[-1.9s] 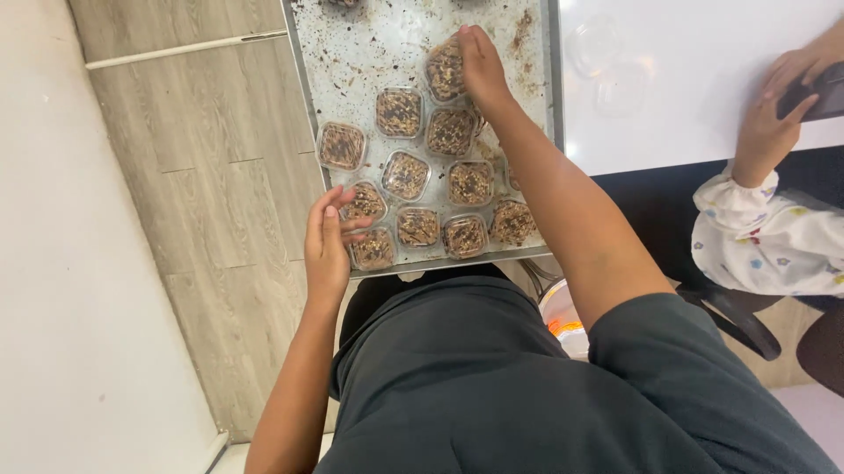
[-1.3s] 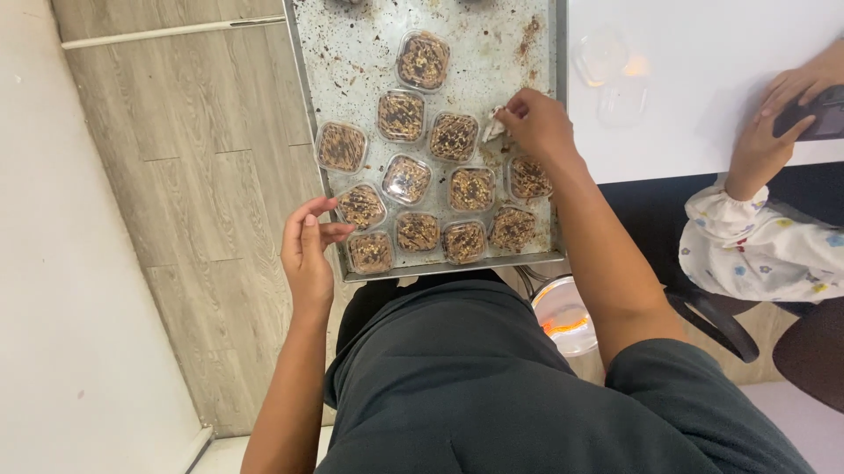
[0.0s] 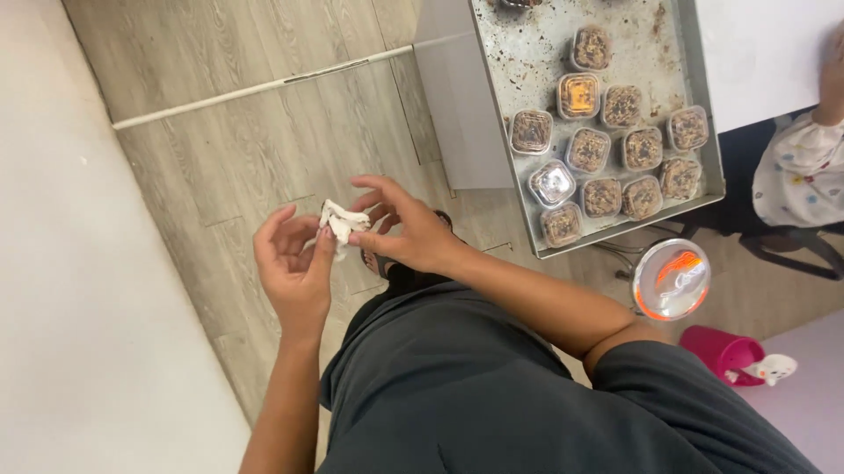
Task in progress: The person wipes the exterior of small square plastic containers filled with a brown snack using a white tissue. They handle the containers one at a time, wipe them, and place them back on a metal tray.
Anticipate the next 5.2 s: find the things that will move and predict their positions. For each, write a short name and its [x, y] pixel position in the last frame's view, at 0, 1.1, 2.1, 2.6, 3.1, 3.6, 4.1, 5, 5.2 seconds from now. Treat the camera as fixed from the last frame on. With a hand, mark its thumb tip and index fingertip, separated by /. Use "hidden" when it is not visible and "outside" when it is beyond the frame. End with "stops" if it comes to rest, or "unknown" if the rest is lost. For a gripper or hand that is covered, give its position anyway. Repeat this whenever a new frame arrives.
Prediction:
crumpled white tissue: [343, 224] outside outside outside [472, 94] [490, 154] [447, 69] [455, 68] [453, 67]
left hand: [330, 232]/[287, 207] outside outside outside [462, 78]/[458, 91] outside/[494, 28] outside outside outside
right hand: [352, 241]/[353, 180] outside outside [428, 1]/outside [477, 108]/[484, 120] [518, 142]/[536, 154] [456, 54]/[487, 59] [461, 63]/[498, 66] [461, 63]/[498, 63]

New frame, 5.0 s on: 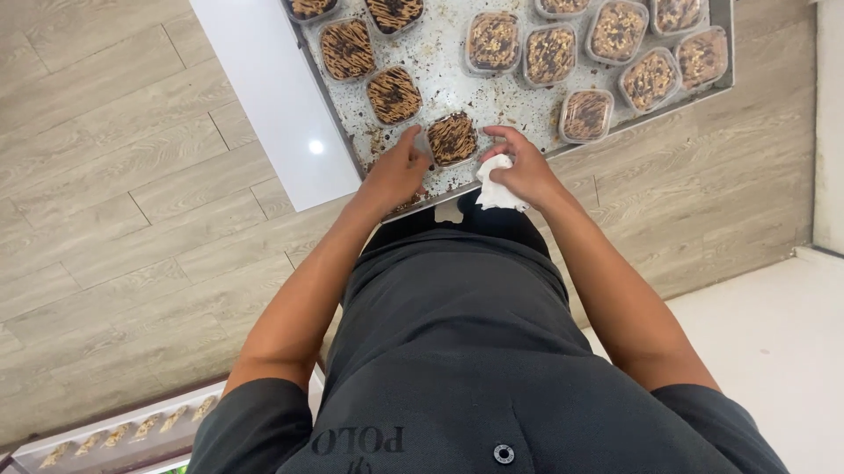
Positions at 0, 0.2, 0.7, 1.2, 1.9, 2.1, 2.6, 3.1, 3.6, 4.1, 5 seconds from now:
crumpled white tissue: [497, 184] [498, 187] [494, 183] [490, 183] [551, 196] [562, 213] [516, 140] [530, 123] [519, 178] [576, 127] [591, 40]
open square container of caramel-drizzled brown snack: [451, 138] [451, 138] [451, 138] [451, 137] [471, 116] [465, 131] [412, 152] [382, 136] [372, 156] [414, 192] [602, 169]
left hand: [427, 156]/[418, 130] [416, 169]/[410, 128] [426, 172]/[416, 127] [434, 169]/[423, 119] [479, 178]/[435, 91] [476, 193]/[441, 79] [441, 212]/[389, 85] [408, 202]/[348, 68] [405, 216]/[339, 83] [441, 239]/[384, 104] [560, 218]/[533, 95]
right hand: [495, 179]/[485, 130] [496, 180]/[484, 132] [491, 176]/[478, 129] [486, 174]/[476, 138] [533, 180]/[519, 107] [538, 196]/[518, 116] [531, 147]/[553, 50] [530, 124]/[544, 117] [523, 174]/[528, 194] [594, 106]/[627, 96] [609, 17]/outside

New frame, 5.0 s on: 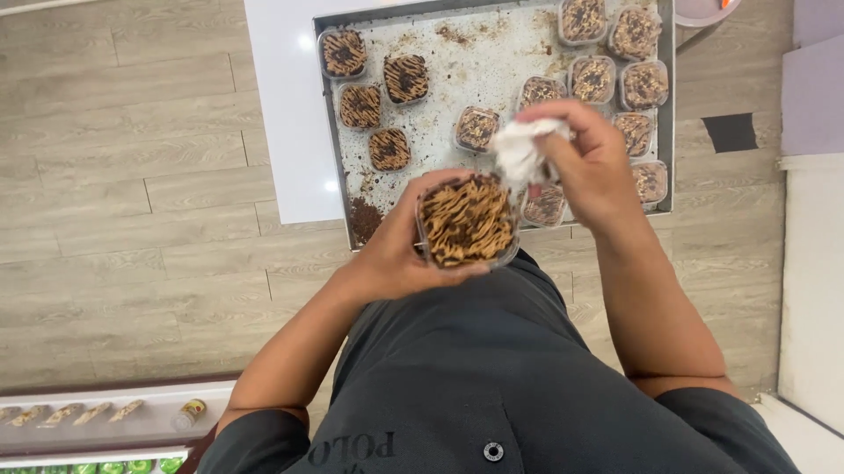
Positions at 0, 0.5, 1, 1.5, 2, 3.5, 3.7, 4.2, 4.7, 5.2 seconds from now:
crumpled white tissue: [526, 149] [459, 215] [519, 192] [464, 199] [455, 206] [483, 201] [487, 204] [488, 212] [487, 210] [523, 180]
open square container of caramel-drizzled brown snack: [467, 222] [431, 116] [411, 205] [404, 253] [414, 254] [411, 218] [413, 214] [410, 207] [407, 197] [364, 154]
left hand: [473, 272]/[461, 172] [469, 153]/[395, 83] [438, 253]/[394, 143] [417, 307]/[413, 196] [422, 307]/[422, 199] [433, 279]/[414, 162] [434, 272]/[413, 158] [432, 260]/[406, 151] [439, 245]/[399, 143] [398, 188]/[337, 109]
right hand: [539, 136]/[522, 114] [453, 212]/[456, 200] [524, 188]/[538, 174] [463, 196]/[451, 192] [466, 201]/[445, 209] [479, 195]/[471, 201] [480, 198]/[473, 202] [480, 205]/[475, 209] [476, 203]/[471, 206] [532, 177]/[542, 165]

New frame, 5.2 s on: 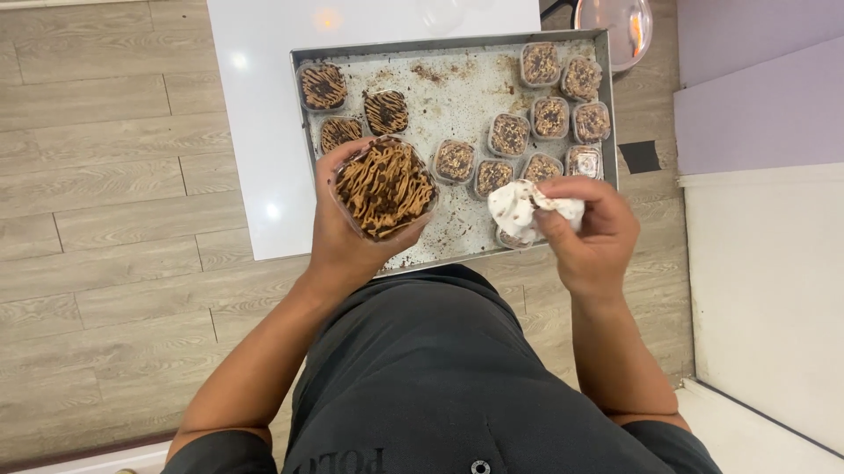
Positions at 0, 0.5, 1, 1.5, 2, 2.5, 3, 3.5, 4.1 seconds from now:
crumpled white tissue: [527, 209] [475, 189] [469, 194] [512, 194] [594, 204] [588, 208] [499, 216] [436, 235] [385, 248]
open square container of caramel-drizzled brown snack: [384, 188] [365, 198] [347, 210] [425, 272] [550, 286] [539, 289] [389, 271] [339, 260] [330, 274]
left hand: [416, 220]/[357, 145] [396, 234]/[348, 154] [377, 248]/[332, 167] [434, 317]/[427, 229] [560, 329]/[543, 249] [553, 334]/[525, 253] [349, 357]/[371, 204] [265, 234]/[357, 209] [258, 235]/[350, 221]
right hand: [536, 206]/[545, 196] [489, 197]/[503, 165] [485, 196]/[492, 183] [532, 198]/[528, 166] [608, 193]/[609, 181] [599, 194]/[597, 180] [508, 204]/[502, 186] [411, 235]/[424, 211] [357, 229]/[350, 236]

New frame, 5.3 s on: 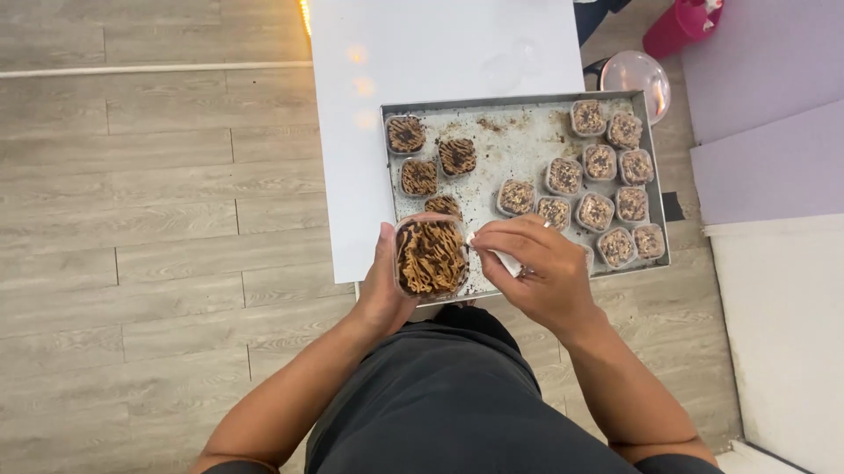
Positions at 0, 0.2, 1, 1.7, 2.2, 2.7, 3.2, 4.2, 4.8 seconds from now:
crumpled white tissue: [472, 240] [483, 240] [520, 240] [563, 270] [581, 271] [566, 260] [511, 276] [482, 295] [553, 299]
open square container of caramel-drizzled brown snack: [430, 257] [426, 259] [385, 262] [475, 301] [548, 315] [508, 304] [414, 298] [416, 291] [475, 282]
left hand: [377, 224]/[445, 216] [372, 227]/[441, 217] [344, 232]/[417, 224] [426, 264]/[501, 248] [496, 295]/[550, 266] [457, 291]/[509, 261] [353, 280]/[414, 247] [359, 260]/[422, 243] [426, 257]/[479, 234]
right hand: [480, 242]/[474, 249] [473, 250]/[465, 253] [506, 245]/[514, 232] [573, 267]/[564, 246] [586, 269]/[580, 255] [571, 250]/[564, 233] [489, 279]/[496, 263] [467, 277]/[459, 277] [532, 285]/[528, 287]

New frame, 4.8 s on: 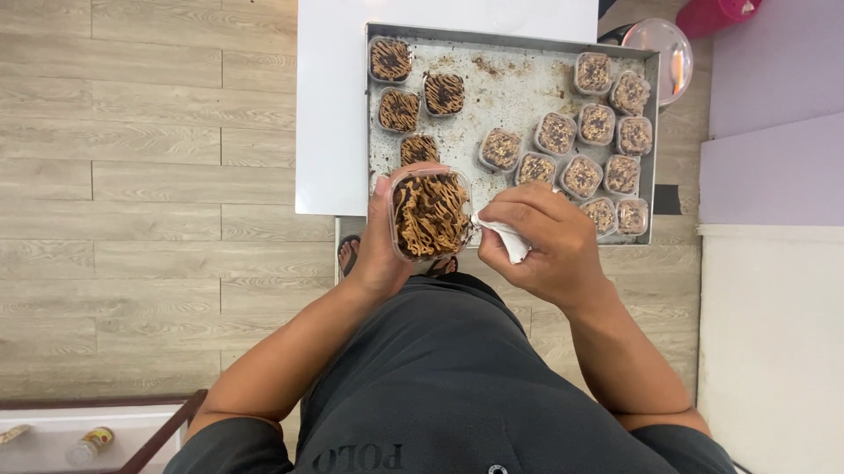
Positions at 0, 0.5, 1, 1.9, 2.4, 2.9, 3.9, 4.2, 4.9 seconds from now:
crumpled white tissue: [504, 237] [580, 262] [575, 269] [464, 201] [462, 201] [519, 187] [591, 200] [545, 203] [426, 217]
open square container of caramel-drizzled brown snack: [429, 213] [487, 234] [489, 224] [352, 183] [375, 224] [437, 233] [503, 252] [451, 254] [357, 266]
left hand: [377, 176]/[442, 164] [438, 218]/[479, 184] [438, 220]/[472, 179] [290, 150]/[366, 142] [342, 161]/[414, 191] [423, 171]/[477, 202] [480, 203]/[530, 217] [432, 202]/[482, 219] [349, 200]/[403, 249]
right hand: [485, 221]/[479, 220] [553, 250]/[554, 249] [555, 256]/[553, 257] [475, 190]/[471, 176] [468, 195]/[472, 186] [555, 167]/[529, 181] [593, 196]/[600, 170] [551, 195]/[572, 178] [420, 224]/[442, 187]

